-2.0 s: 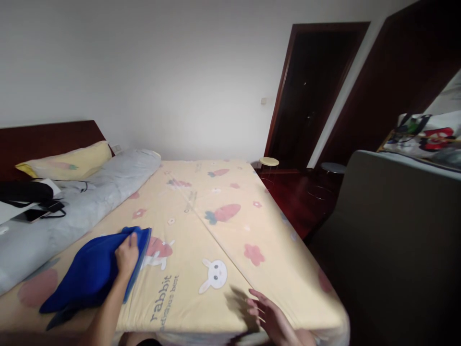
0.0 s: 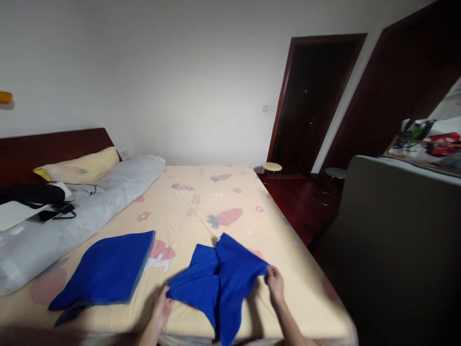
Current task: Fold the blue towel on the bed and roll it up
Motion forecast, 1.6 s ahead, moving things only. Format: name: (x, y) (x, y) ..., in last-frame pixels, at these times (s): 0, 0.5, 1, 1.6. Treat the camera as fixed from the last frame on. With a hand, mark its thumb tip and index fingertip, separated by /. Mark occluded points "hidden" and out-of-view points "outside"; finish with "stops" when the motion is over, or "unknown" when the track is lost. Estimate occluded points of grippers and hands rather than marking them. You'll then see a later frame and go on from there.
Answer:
blue towel: (220, 279) (234, 297) (233, 285) (230, 277)
left hand: (175, 285)/(174, 289) (158, 286)/(159, 285) (188, 255)/(187, 250) (171, 244)/(168, 244)

